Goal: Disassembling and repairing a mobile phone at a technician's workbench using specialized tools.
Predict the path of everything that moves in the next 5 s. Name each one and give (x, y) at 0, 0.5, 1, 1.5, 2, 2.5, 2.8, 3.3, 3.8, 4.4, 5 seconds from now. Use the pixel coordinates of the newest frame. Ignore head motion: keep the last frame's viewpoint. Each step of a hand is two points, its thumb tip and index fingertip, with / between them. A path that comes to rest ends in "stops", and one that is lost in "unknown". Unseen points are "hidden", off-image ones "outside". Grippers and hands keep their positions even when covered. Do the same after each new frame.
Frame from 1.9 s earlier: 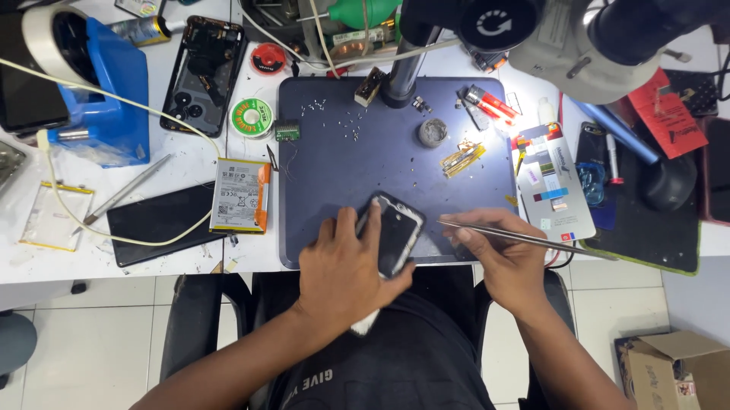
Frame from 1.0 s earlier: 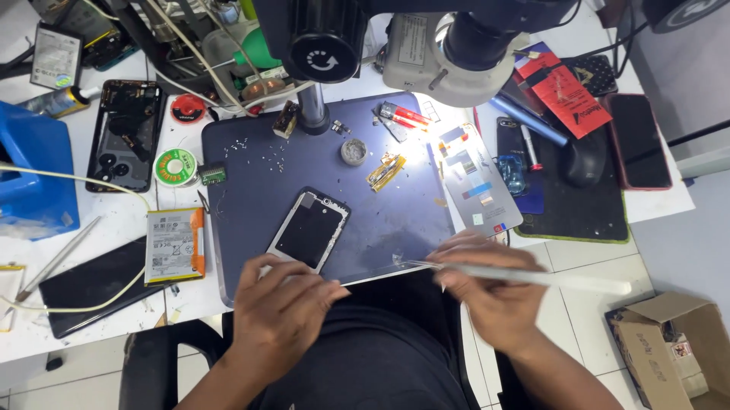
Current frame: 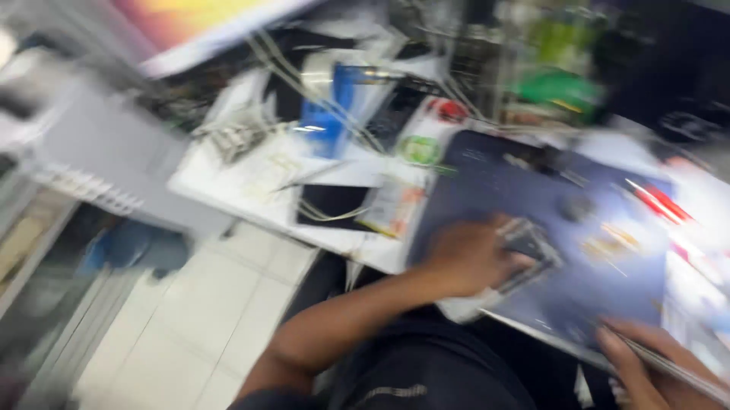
silver and black phone mid-frame: (502, 271) (523, 286) (549, 316) (521, 295) stops
long metal scalpel tool: (673, 368) (682, 392) outside (676, 384) (655, 353) (636, 323) (603, 295) (577, 257) (567, 237) (581, 237) (579, 240)
left hand: (562, 282)/(543, 250) (516, 284)/(519, 234) (521, 304)/(503, 252) (534, 345)/(545, 317) (531, 342)/(543, 314) (532, 340)/(543, 315) (531, 338)/(537, 313) (528, 339)/(534, 314) (529, 345)/(537, 319) stops

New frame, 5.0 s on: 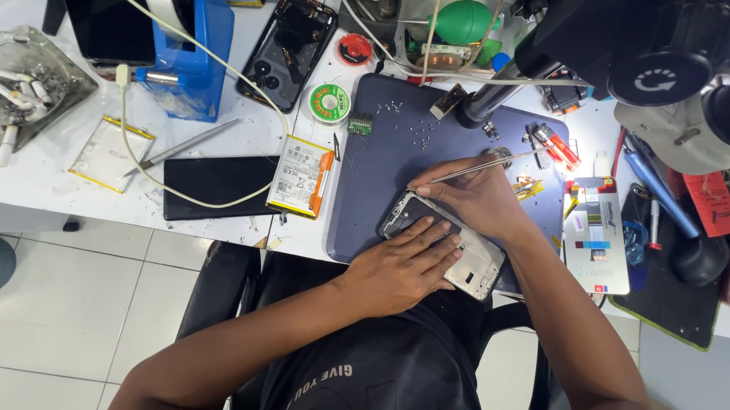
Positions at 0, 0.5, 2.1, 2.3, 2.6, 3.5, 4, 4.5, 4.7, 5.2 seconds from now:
long metal scalpel tool: (479, 167) (481, 169) hidden hidden hidden (632, 220) hidden hidden hidden hidden
black working smartphone: (222, 188) (222, 188) (233, 179) (249, 172) (280, 171) (150, 84) (203, 131) (299, 169) (298, 167) (255, 191)
left hand: (456, 282)/(458, 255) (456, 283)/(458, 254) (258, 202)/(223, 171) (264, 194)/(231, 156) (240, 206)/(193, 161) (125, 30)/(81, 25) (228, 95)/(193, 80) (282, 181)/(279, 129) (303, 203)/(277, 113) (265, 166)/(251, 169)

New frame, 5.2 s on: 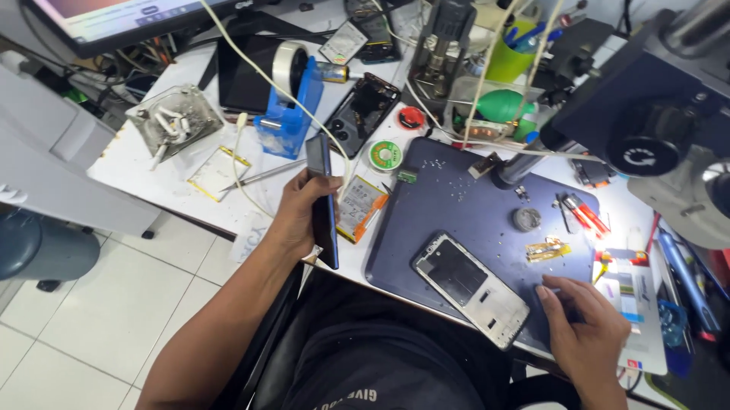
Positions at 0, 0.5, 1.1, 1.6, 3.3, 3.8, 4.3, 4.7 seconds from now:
black working smartphone: (324, 200) (338, 178) (342, 181) (320, 172) (310, 178) stops
replacement phone display panel: (628, 310) (628, 310) (628, 310) (628, 310) hidden hidden (571, 351) (522, 384)
small blue tape strip: hidden hidden hidden hidden hidden hidden (589, 367) (532, 382)
red adhesive backing strip: hidden hidden hidden hidden hidden hidden (523, 297) (437, 365)
left hand: (335, 183)/(323, 185) (339, 209)/(327, 157) (332, 197)/(332, 159) (329, 205)/(317, 156) (327, 228)/(301, 168) (314, 240)/(290, 206) (448, 323)/(436, 276) (489, 306)/(494, 327)

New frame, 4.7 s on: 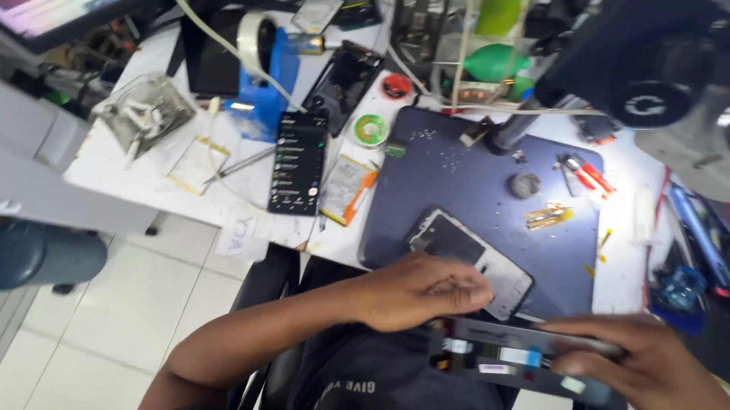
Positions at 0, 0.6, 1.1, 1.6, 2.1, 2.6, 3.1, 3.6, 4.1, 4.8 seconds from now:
replacement phone display panel: (525, 359) (483, 216) (479, 207) (489, 232) (498, 233) (493, 243) (501, 241) (503, 244) (526, 248) (451, 239)
small blue tape strip: (534, 358) (492, 202) (485, 196) (486, 234) (498, 240) (493, 243) (500, 249) (502, 268) (564, 267) (630, 266)
red adhesive backing strip: (437, 345) (457, 271) (460, 269) hidden hidden hidden hidden hidden hidden hidden
left hand: (480, 289)/(489, 308) (471, 235)/(488, 216) (473, 220)/(491, 198) (484, 246)/(482, 198) (493, 242)/(501, 196) (493, 256)/(496, 234) (489, 269)/(485, 250) (480, 266)/(480, 239) (488, 267)/(503, 243) (456, 246)/(464, 228)
right hand: (544, 343)/(530, 324) (489, 284)/(506, 251) (494, 276)/(498, 267) (514, 238)/(521, 224) (511, 239)/(513, 247) (506, 250)/(514, 248) (511, 251)/(512, 263) (512, 267)/(514, 272) (525, 261)/(523, 276) (632, 266)/(633, 263)

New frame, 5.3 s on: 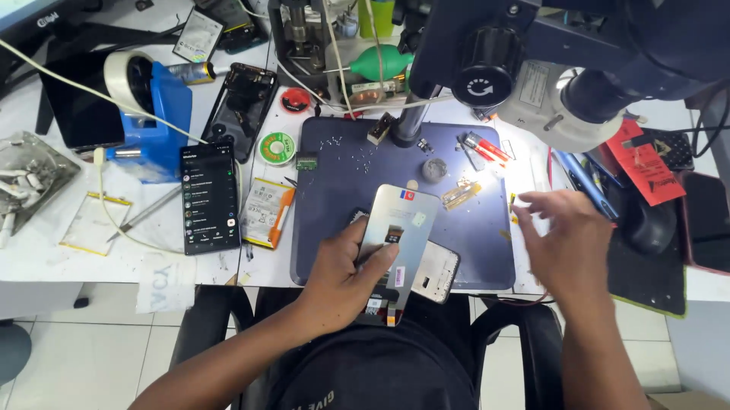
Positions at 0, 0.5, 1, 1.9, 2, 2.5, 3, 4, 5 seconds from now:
replacement phone display panel: (394, 255) (397, 271) (402, 269) (395, 271) (398, 273) (398, 271) (381, 268) (365, 197) (408, 261)
left hand: (395, 251)/(404, 237) (406, 274)/(409, 245) (405, 271)/(409, 237) (399, 269)/(410, 235) (401, 269)/(412, 242) (405, 264)/(409, 253) (398, 257)/(412, 246) (348, 199)/(337, 158) (398, 260)/(413, 225)
right hand: (506, 213)/(509, 204) (424, 220)/(428, 214) (435, 215)/(430, 214) (421, 232)/(421, 226) (427, 231)/(422, 230) (430, 228)/(433, 221) (442, 222)/(433, 218) (477, 213)/(466, 198) (432, 238)/(460, 190)

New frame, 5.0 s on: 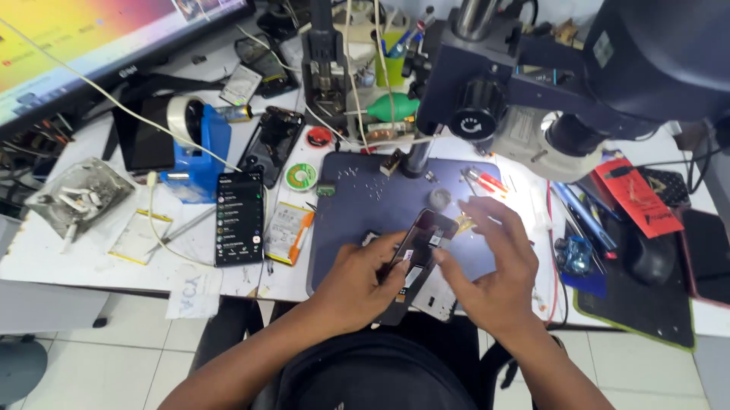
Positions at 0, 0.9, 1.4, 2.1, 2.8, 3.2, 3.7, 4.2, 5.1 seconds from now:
replacement phone display panel: (413, 268) (424, 263) (411, 264) (380, 288) (394, 311) (398, 310) (396, 314) (391, 314) (391, 310)
red adhesive backing strip: (438, 221) (444, 236) (443, 243) (546, 218) (547, 213) stops
left hand: (404, 267)/(418, 236) (407, 284)/(419, 244) (398, 284)/(415, 243) (391, 257)/(397, 201) (408, 251)/(412, 241) (409, 260)/(413, 249) (411, 266)/(414, 253) stops
right hand: (434, 244)/(457, 203) (436, 248)/(438, 248) (466, 248)/(465, 251) (599, 222)/(600, 233) (435, 243)/(437, 243) (419, 244)/(417, 238) (417, 246)/(414, 240) (417, 251)/(417, 244) (420, 254)/(415, 247)

